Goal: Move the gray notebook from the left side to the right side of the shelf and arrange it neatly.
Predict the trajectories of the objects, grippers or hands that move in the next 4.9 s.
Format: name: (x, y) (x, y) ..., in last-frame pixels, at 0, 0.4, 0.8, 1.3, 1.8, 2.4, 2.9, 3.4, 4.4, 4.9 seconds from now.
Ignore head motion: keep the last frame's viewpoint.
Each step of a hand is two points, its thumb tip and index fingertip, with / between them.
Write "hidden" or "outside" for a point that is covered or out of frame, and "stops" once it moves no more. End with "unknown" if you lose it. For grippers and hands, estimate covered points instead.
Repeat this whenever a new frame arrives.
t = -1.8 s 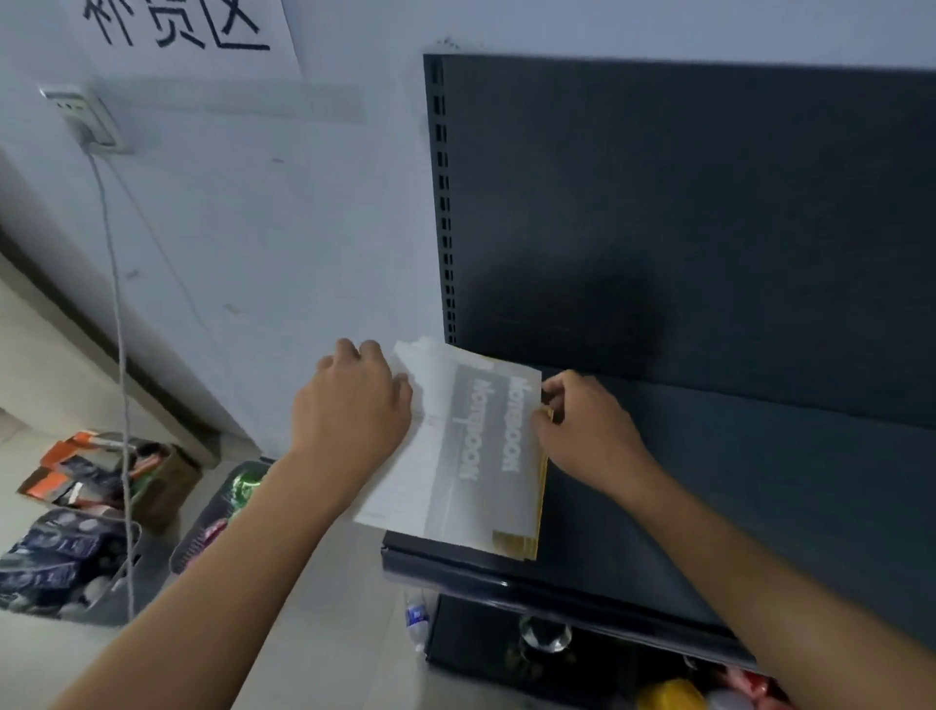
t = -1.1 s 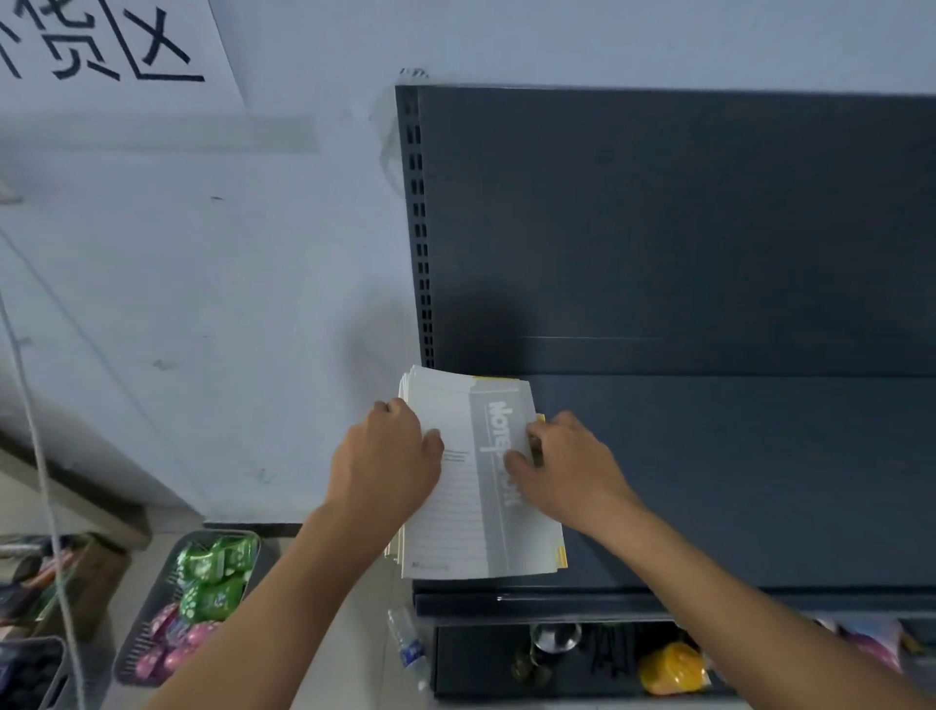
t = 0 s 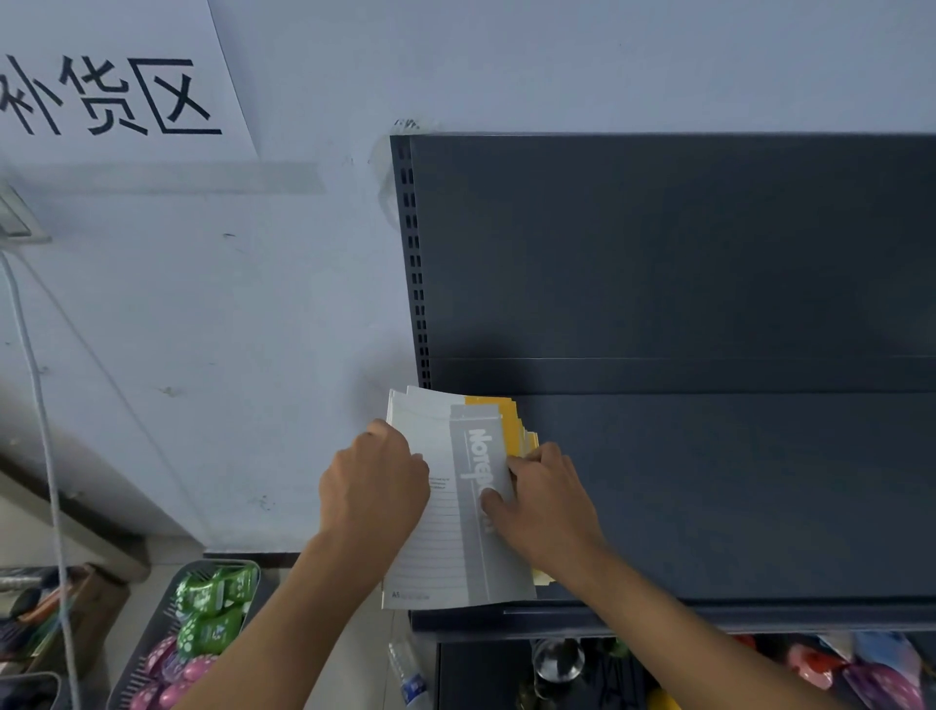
gray and white notebook stack: (456, 502) (440, 479) (450, 475) (679, 491) outside outside outside outside outside outside
left hand: (404, 445)/(386, 458) (392, 422)/(382, 412) (404, 410)/(394, 407) (630, 413)/(604, 414) outside outside outside outside outside outside
right hand: (486, 482)/(505, 486) (475, 475)/(489, 473) (487, 457)/(503, 446) (723, 466)/(723, 473) outside outside outside outside outside outside

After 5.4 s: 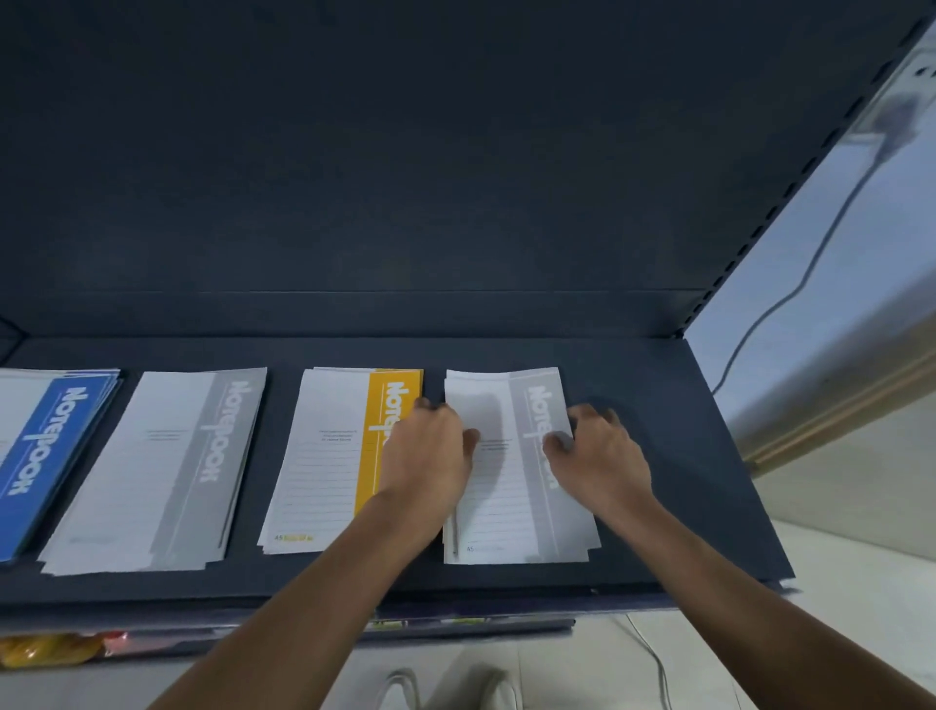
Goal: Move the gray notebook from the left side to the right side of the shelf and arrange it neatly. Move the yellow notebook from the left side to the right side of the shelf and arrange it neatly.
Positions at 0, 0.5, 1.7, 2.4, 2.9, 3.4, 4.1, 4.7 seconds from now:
left hand: (474, 417)/(448, 422) (324, 383)/(313, 381) outside outside outside outside outside outside
right hand: (559, 432)/(570, 423) (405, 388)/(409, 362) outside outside outside outside outside outside

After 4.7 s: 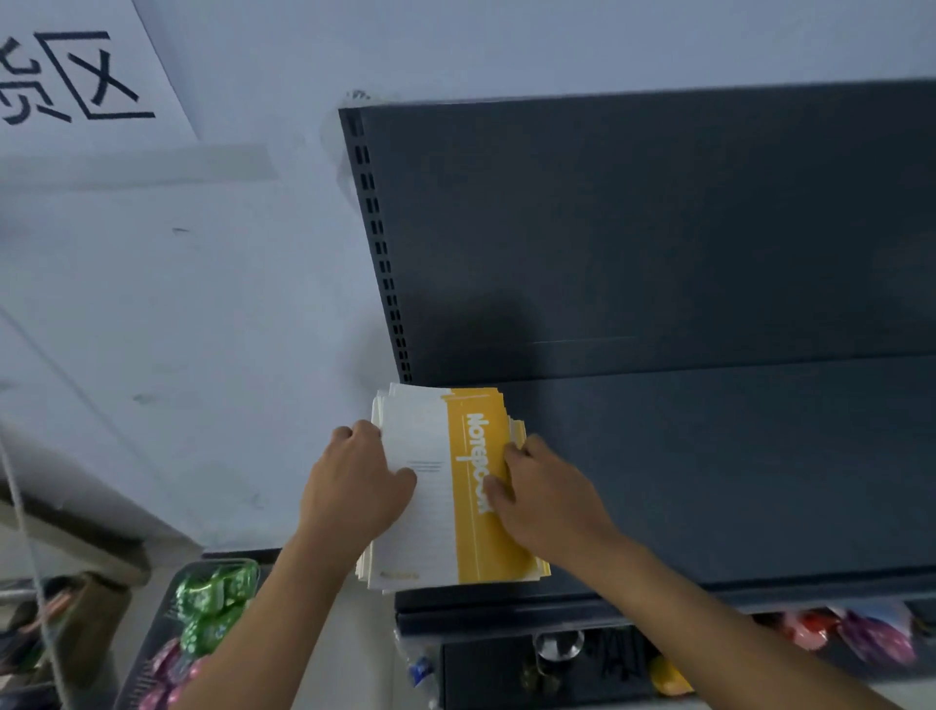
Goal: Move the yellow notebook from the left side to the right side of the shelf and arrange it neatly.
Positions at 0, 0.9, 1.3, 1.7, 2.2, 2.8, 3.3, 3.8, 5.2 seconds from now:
yellow and white notebook stack: (446, 486) (420, 497) (413, 499) (407, 485) (481, 466) (665, 495) outside outside outside
left hand: (400, 462)/(378, 439) (366, 457)/(340, 455) (367, 455)/(347, 456) (369, 442)/(352, 443) (430, 426)/(417, 406) (624, 437)/(594, 402) outside outside outside
right hand: (488, 468)/(503, 472) (477, 470)/(495, 470) (463, 484)/(478, 445) (466, 472)/(481, 484) (513, 444)/(520, 420) (712, 472)/(704, 460) outside outside outside

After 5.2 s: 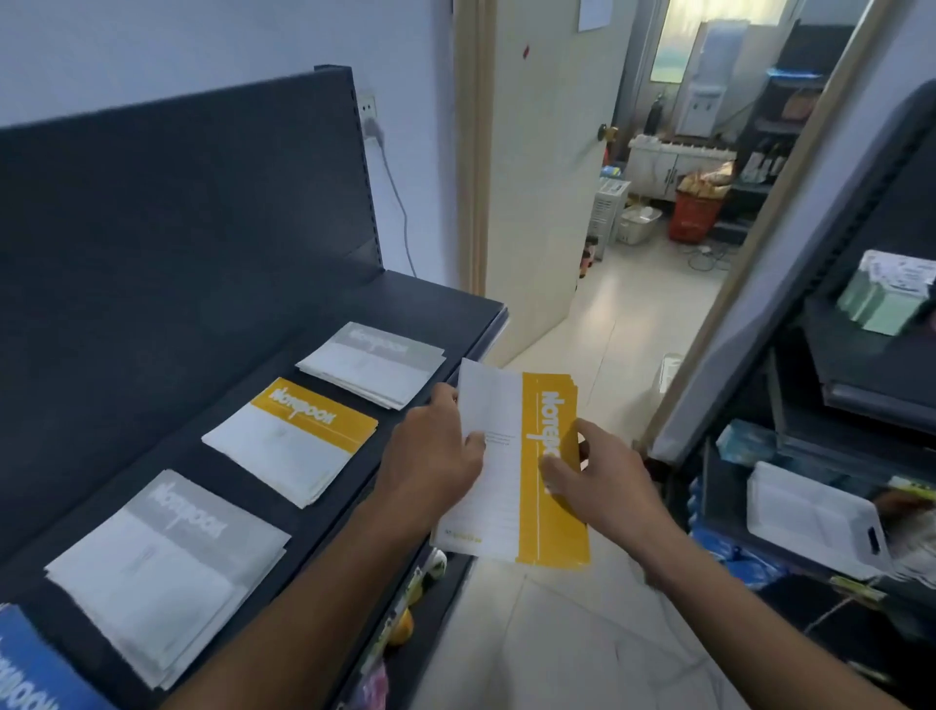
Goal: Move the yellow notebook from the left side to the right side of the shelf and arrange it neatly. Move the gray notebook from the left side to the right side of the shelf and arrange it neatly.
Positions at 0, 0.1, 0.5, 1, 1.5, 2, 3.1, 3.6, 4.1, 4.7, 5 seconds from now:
yellow and white notebook stack: (515, 466) (521, 433) (529, 332) (489, 282) (449, 281) (442, 298) (435, 300) (435, 300) hidden hidden hidden
left hand: (480, 424)/(459, 398) (488, 397)/(468, 375) (496, 300)/(479, 296) (457, 267)/(443, 265) (411, 285)/(402, 286) (409, 305)/(400, 308) (346, 303)/(337, 308) (214, 529)/(201, 537) outside unknown
right hand: (549, 452)/(552, 448) (552, 420)/(554, 420) (552, 322)/(556, 325) (508, 269)/(505, 267) (454, 271)/(446, 270) (444, 288)/(440, 287) (391, 287)/(372, 282) (284, 435)/(254, 438) outside unknown

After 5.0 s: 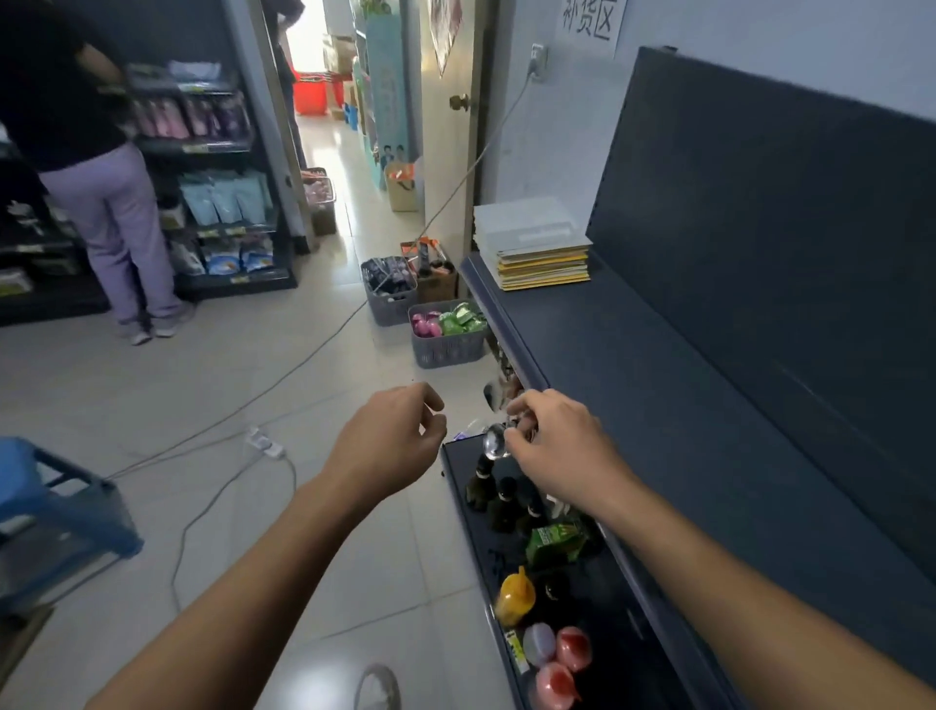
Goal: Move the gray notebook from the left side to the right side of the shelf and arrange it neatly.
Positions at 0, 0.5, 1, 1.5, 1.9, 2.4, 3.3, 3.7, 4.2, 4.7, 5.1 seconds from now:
gray and white notebook stack: (529, 225) (529, 225) (529, 225) (529, 234) (528, 241) (521, 237) (507, 234) (508, 234) (505, 229) (513, 222) (532, 239)
left hand: (439, 410)/(439, 405) (404, 301)/(408, 303) (477, 229)/(482, 233) (527, 195)/(531, 194) (533, 202)/(529, 199) (526, 201)/(522, 202) (513, 199)/(508, 198) (517, 198)/(512, 198) (516, 195)/(509, 194) (520, 185)/(523, 181) (542, 201)/(556, 193)
right hand: (510, 424)/(507, 409) (458, 312)/(460, 306) (509, 249)/(511, 247) (551, 237)/(558, 237) (544, 236)/(555, 250) (533, 231)/(551, 243) (516, 227)/(538, 227) (519, 229)/(532, 232) (518, 226)/(521, 229) (522, 225)/(537, 231) (546, 224)/(566, 228)

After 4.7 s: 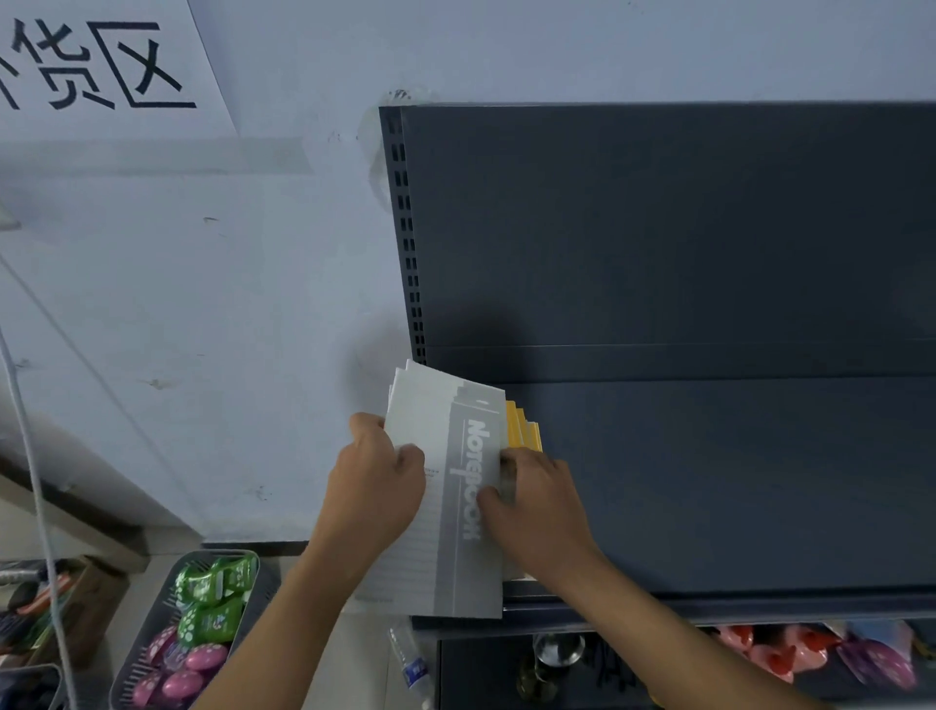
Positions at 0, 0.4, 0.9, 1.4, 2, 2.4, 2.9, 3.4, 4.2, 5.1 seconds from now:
gray and white notebook stack: (436, 492) (516, 484) (687, 513) outside outside outside outside outside outside outside
left hand: (403, 443)/(393, 431) (481, 427)/(455, 393) (643, 441)/(613, 406) outside outside outside outside outside outside outside
right hand: (483, 485)/(491, 463) (537, 450)/(552, 424) (713, 474)/(730, 460) outside outside outside outside outside outside outside

